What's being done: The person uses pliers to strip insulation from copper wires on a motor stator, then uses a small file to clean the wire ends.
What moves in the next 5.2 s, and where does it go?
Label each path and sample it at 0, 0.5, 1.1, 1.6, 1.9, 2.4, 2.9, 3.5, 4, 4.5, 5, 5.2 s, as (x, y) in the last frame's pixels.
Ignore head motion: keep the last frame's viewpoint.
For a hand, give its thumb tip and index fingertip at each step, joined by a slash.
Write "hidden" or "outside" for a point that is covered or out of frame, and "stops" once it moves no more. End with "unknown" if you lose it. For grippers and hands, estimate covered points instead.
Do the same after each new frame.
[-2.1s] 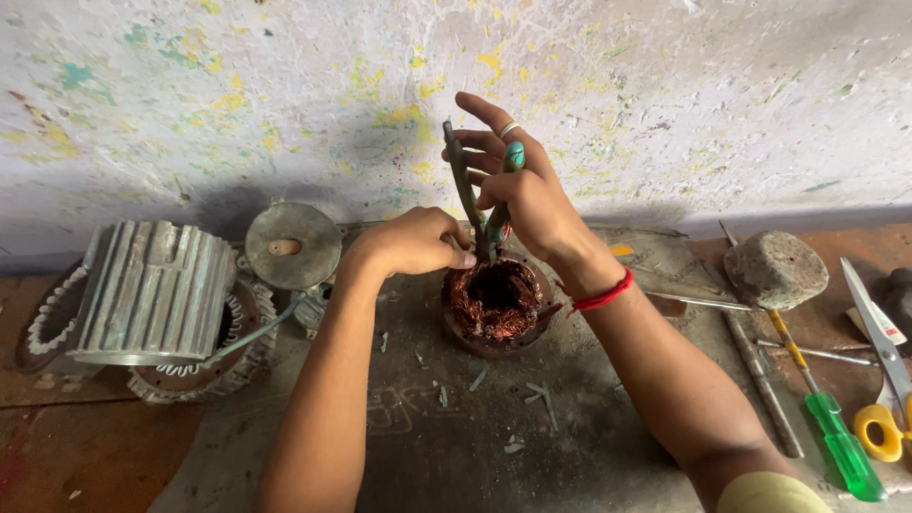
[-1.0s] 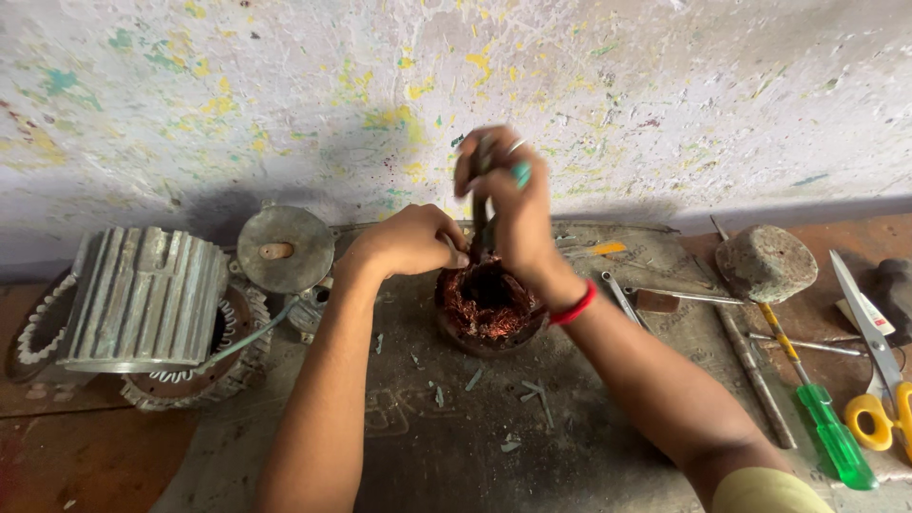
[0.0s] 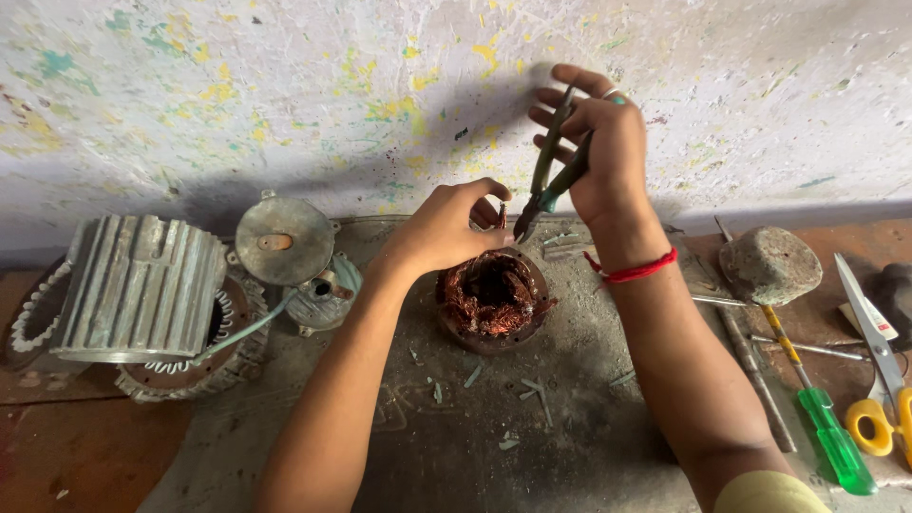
green-handled cutting pliers: (549, 174) (531, 183) (536, 199) (550, 198) (552, 197) (551, 197) (539, 163) (549, 190) (512, 179) (485, 203) (473, 213) (468, 214)
left hand: (510, 240)/(510, 200) (504, 234)/(504, 205) (502, 237)/(504, 207) (502, 236)/(504, 205) (504, 237)/(506, 206) (503, 236)/(506, 205) (500, 234)/(502, 204) (504, 236)/(508, 208) (468, 231)/(476, 204) (474, 232)/(482, 214) (458, 236)/(459, 220) (452, 239)/(449, 226)
right hand: (571, 123)/(555, 73) (547, 141)/(528, 103) (549, 150)/(526, 115) (553, 150)/(551, 122) (555, 148)/(553, 128) (552, 148)/(548, 125) (526, 159)/(529, 111) (550, 144)/(557, 129) (518, 167)/(510, 71) (496, 210)/(444, 112) (491, 232)/(429, 126) (487, 238)/(416, 135)

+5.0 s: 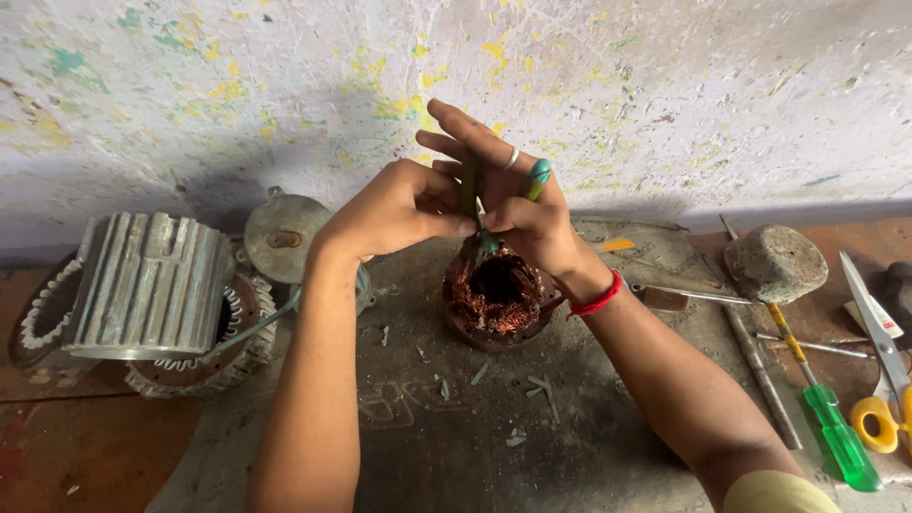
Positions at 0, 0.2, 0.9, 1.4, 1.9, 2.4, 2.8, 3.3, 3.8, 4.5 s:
green-handled cutting pliers: (484, 211) (479, 212) (476, 218) (485, 222) (504, 236) (465, 273) (497, 215) (473, 216) (467, 221) (480, 232)
left hand: (468, 234)/(469, 218) (462, 237)/(458, 224) (457, 245)/(454, 235) (466, 247)/(457, 232) (472, 254)/(473, 230) (431, 280)/(449, 257) (485, 242)/(486, 221) (462, 240)/(462, 228) (459, 247)/(459, 234) (468, 256)/(432, 235)
right hand: (503, 230)/(443, 124) (499, 236)/(430, 133) (515, 254)/(420, 170) (508, 224)/(458, 156) (508, 175)/(502, 198) (427, 284)/(423, 280) (518, 207)/(465, 137) (505, 232)/(438, 133) (515, 242)/(436, 154) (525, 256)/(451, 182)

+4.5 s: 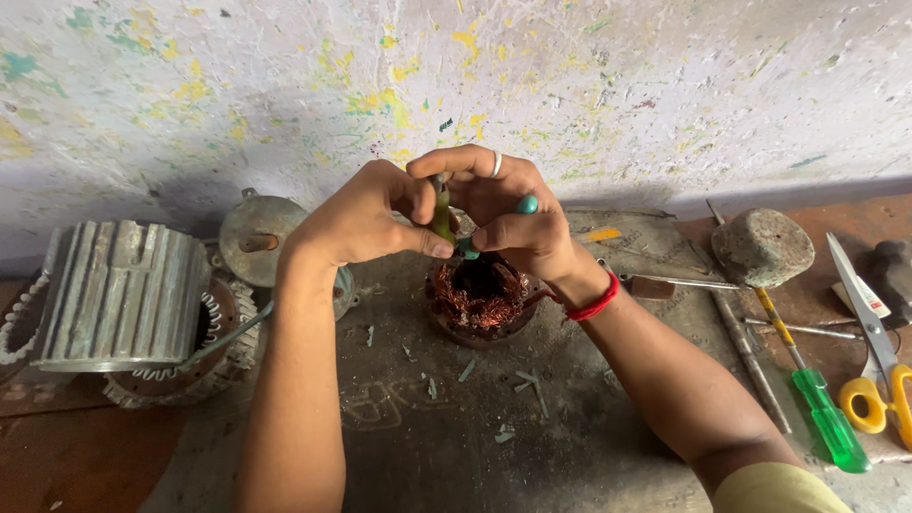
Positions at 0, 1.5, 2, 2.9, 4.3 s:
green-handled cutting pliers: (456, 228) (453, 252) (469, 208) (439, 217) (465, 233)
left hand: (447, 253)/(409, 233) (433, 267)/(440, 252) (457, 232)/(460, 214) (429, 237)/(430, 221) (449, 256)/(449, 230)
right hand: (501, 252)/(420, 178) (427, 259)/(416, 256) (503, 199)/(432, 122) (491, 230)/(409, 144) (509, 242)/(441, 198)

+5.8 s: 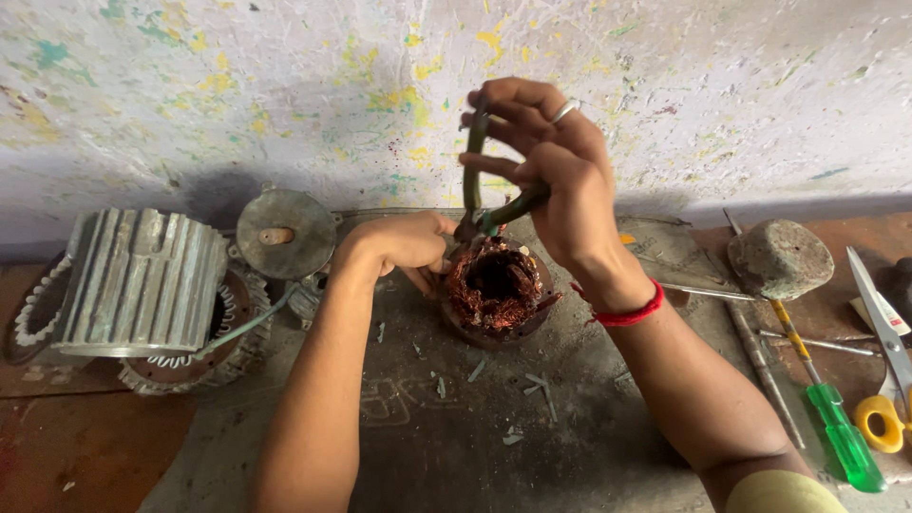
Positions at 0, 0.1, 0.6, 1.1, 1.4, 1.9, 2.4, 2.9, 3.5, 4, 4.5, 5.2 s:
green-handled cutting pliers: (484, 192) (492, 189) (493, 188) (469, 197) (469, 195) (469, 201) (479, 206) (499, 226) (510, 172) (482, 192) (471, 197) (467, 197)
left hand: (443, 264)/(476, 250) (431, 259)/(458, 236) (451, 230)/(474, 224) (463, 206)/(482, 188) (463, 207)/(479, 191) (461, 211)/(475, 198) (475, 215)/(482, 200) (479, 222)/(498, 203) (494, 186)/(508, 166) (472, 207)/(484, 193) (462, 208)/(474, 190) (459, 206)/(469, 193)
right hand: (532, 167)/(491, 96) (538, 166)/(500, 95) (526, 179)/(487, 107) (503, 197)/(456, 118) (507, 198)/(463, 116) (498, 204)/(462, 120) (514, 216)/(466, 136) (527, 200)/(513, 179) (548, 164)/(511, 63) (518, 198)/(462, 89) (511, 213)/(448, 100) (509, 224)/(442, 94)

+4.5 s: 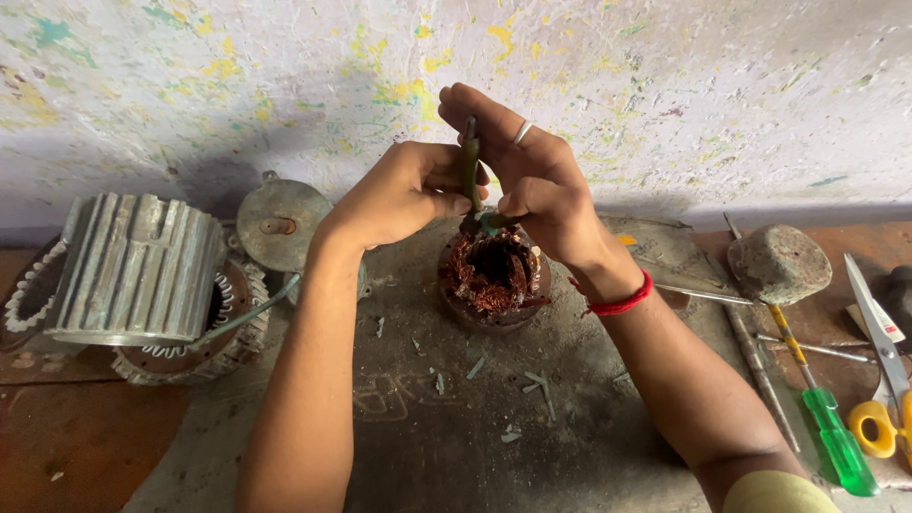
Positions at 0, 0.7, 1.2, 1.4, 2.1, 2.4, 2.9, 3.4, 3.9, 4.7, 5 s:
green-handled cutting pliers: (479, 192) (475, 192) (476, 198) (477, 203) (503, 216) (524, 174) (533, 179) (524, 163) (545, 138) (532, 143) (523, 147)
left hand: (468, 204)/(480, 185) (465, 202)/(475, 189) (460, 211)/(470, 199) (465, 213)/(474, 203) (475, 214)/(489, 202) (498, 187)/(508, 172) (486, 233)/(488, 219) (470, 230)/(468, 208) (464, 241)/(462, 225) (469, 246)/(467, 228) (472, 234)/(472, 228)
right hand: (520, 209)/(460, 92) (519, 220)/(454, 86) (515, 208)/(457, 128) (513, 220)/(464, 148) (529, 190)/(510, 179) (573, 121)/(554, 103) (584, 132)/(560, 117) (562, 141)/(554, 75) (599, 128)/(608, 34) (578, 138)/(586, 34) (567, 142)/(574, 36)

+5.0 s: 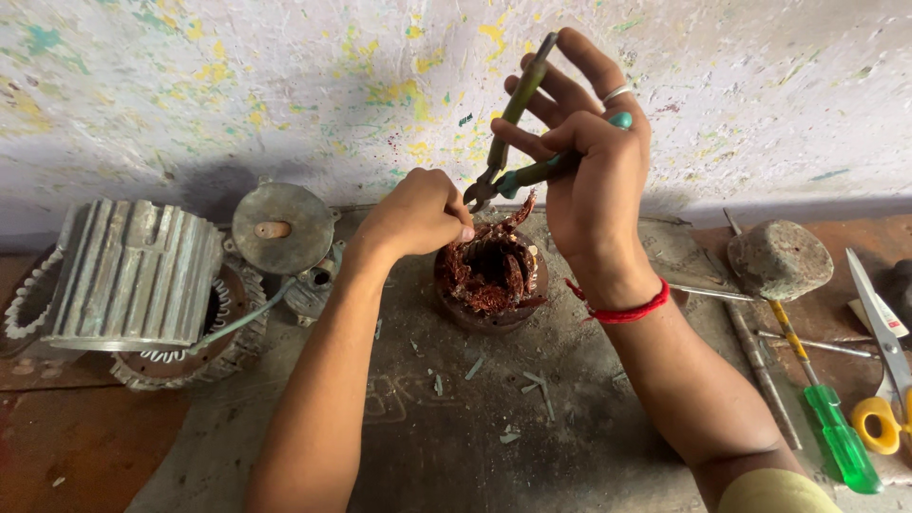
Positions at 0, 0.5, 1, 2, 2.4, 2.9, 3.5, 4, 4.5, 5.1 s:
green-handled cutting pliers: (516, 145) (498, 151) (462, 173) (457, 186) (456, 192) (469, 196) stops
left hand: (469, 234)/(469, 228) (461, 204)/(473, 172) (456, 198)/(472, 178) (451, 208)/(460, 204) (452, 210)/(458, 199) (453, 217)/(463, 205) stops
right hand: (560, 139)/(565, 33) (527, 149)/(517, 42) (489, 174)/(466, 61) (465, 198)/(424, 108) (467, 197)/(422, 108) (491, 197)/(452, 143) (490, 196)/(433, 92) (490, 204)/(428, 93) (486, 200)/(428, 100) (488, 189)/(448, 128)

